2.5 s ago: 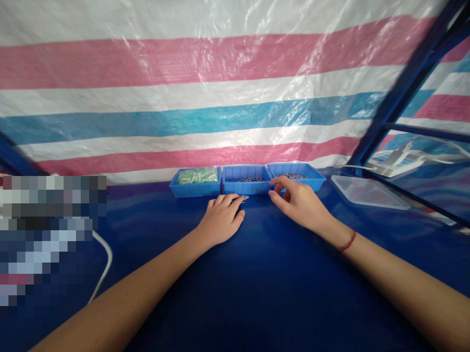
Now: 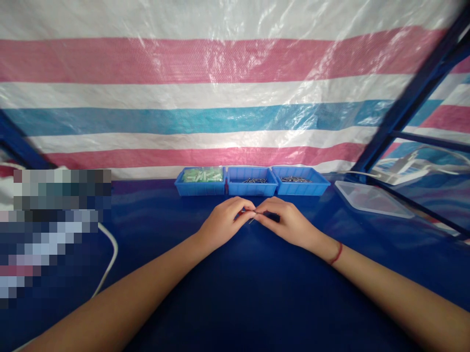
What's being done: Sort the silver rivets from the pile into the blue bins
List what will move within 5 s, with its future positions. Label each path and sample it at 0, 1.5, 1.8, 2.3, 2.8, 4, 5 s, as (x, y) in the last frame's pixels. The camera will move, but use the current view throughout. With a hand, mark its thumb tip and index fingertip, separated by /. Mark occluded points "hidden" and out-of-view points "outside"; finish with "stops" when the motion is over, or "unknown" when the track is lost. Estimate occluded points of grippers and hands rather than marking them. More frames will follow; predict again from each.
silver rivet: (255, 212) (252, 207) (254, 209) (274, 178) (289, 181) hidden hidden
silver rivet: hidden hidden hidden hidden hidden (255, 206) (278, 178)
left hand: (253, 214)/(254, 213) (251, 211)/(251, 212) (253, 212)/(250, 212) (252, 211)/(250, 203) (245, 220)/(245, 219) (256, 216)/(256, 212) (255, 216)/(251, 209)
right hand: (256, 217)/(254, 219) (262, 208)/(260, 210) (258, 210)/(256, 214) (279, 185)/(280, 193) (297, 176)/(293, 185) (260, 208)/(259, 209) (280, 186)/(276, 190)

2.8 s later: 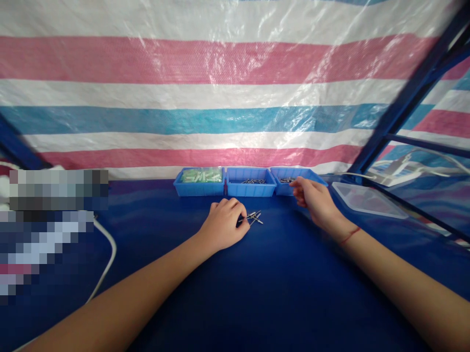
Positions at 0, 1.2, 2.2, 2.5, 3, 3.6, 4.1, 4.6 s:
silver rivet: hidden (254, 206) (277, 179) (294, 181) hidden hidden hidden hidden
left hand: (244, 221)/(244, 219) (255, 216)/(255, 212) (254, 216)/(250, 210) (258, 228)/(248, 221) (247, 216)/(247, 221) (252, 214)/(252, 217) (255, 218)/(253, 221) (252, 214)/(251, 216)
right hand: (295, 177)/(291, 186) (260, 209)/(258, 210) (279, 187)/(275, 191) (303, 175)/(296, 180) (267, 201)/(264, 207) (257, 214)/(256, 216) stops

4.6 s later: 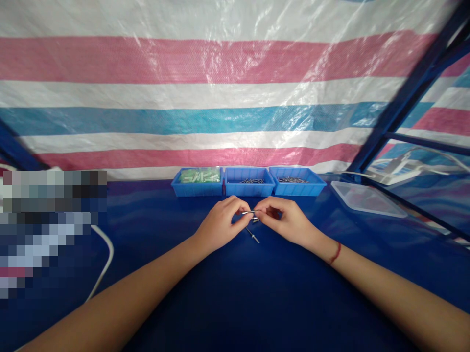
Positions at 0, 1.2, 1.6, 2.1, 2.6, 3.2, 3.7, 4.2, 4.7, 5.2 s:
silver rivet: (253, 237) (258, 232) (253, 209) (251, 210) (252, 211) (252, 207) (254, 208) (300, 172) hidden hidden
left hand: (250, 214)/(249, 216) (254, 229)/(253, 232) (247, 211)/(248, 214) (248, 211)/(249, 207) (248, 211)/(248, 213) (246, 210)/(247, 211) (248, 211)/(251, 213) (250, 218)/(253, 218) (247, 218)/(248, 221) (245, 210)/(246, 214)
right hand: (257, 213)/(256, 215) (289, 179)/(283, 190) (259, 210)/(257, 209) (254, 215)/(250, 221) (255, 216)/(251, 222) (259, 210)/(257, 213) (259, 210)/(258, 213) (302, 174)/(301, 178) (293, 180)/(295, 183) (256, 219)/(253, 220)

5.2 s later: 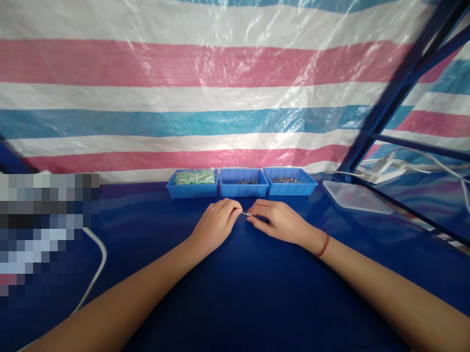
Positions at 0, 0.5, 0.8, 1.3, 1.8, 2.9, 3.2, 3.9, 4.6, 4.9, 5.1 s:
silver rivet: (246, 214) (245, 211) (245, 210) (245, 208) (263, 192) hidden hidden hidden hidden hidden hidden
silver rivet: (252, 220) (252, 220) (252, 220) (252, 220) (252, 220) (245, 210) (245, 210) (246, 212) (245, 208) (293, 171) (301, 172)
left hand: (239, 211)/(241, 214) (242, 212)/(243, 213) (241, 211)/(242, 212) (242, 212)/(243, 214) (247, 222)/(249, 213) (239, 212)/(246, 210) (241, 214)/(247, 211) (244, 216)/(245, 218) (245, 214)/(244, 206) (244, 214)/(246, 207) (244, 217)/(247, 211)
right hand: (250, 219)/(248, 220) (250, 217)/(247, 219) (251, 215)/(248, 216) (254, 211)/(249, 210) (268, 195)/(264, 197) (250, 219)/(247, 215) (250, 213)/(249, 216) (251, 212)/(249, 215) (252, 209)/(250, 217) (292, 172)/(289, 179) (300, 175)/(300, 178)

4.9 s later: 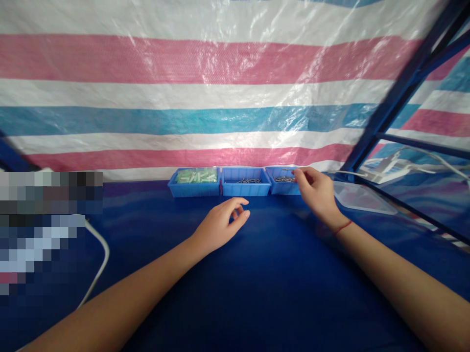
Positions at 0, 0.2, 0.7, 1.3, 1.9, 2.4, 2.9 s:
left hand: (247, 213)/(249, 206) (246, 216)/(250, 211) (250, 226)/(250, 230) (246, 226)/(247, 228) (246, 225)/(246, 229) (234, 203)/(241, 194) (206, 191)/(198, 188)
right hand: (296, 171)/(292, 178) (303, 174)/(303, 177) (264, 200)/(274, 211) (250, 228)/(257, 237) (251, 230)/(258, 238) (251, 230)/(263, 237) (251, 230)/(263, 237)

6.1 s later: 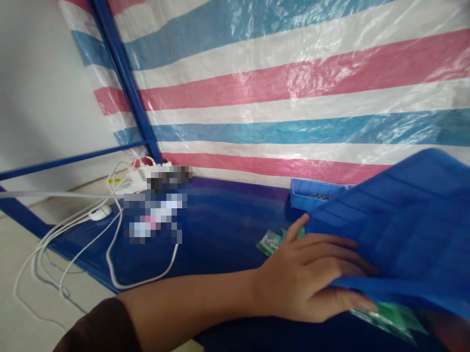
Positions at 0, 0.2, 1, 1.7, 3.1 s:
blue plastic bin: (400, 230) (331, 146) (269, 191) stops
bunch of green plastic packets: (352, 293) (352, 293) (352, 293) (336, 267) (341, 261)
left hand: (385, 313)/(374, 290) (297, 203)/(296, 184) (264, 195)/(269, 186) (312, 295)/(318, 226) (302, 337)/(326, 261)

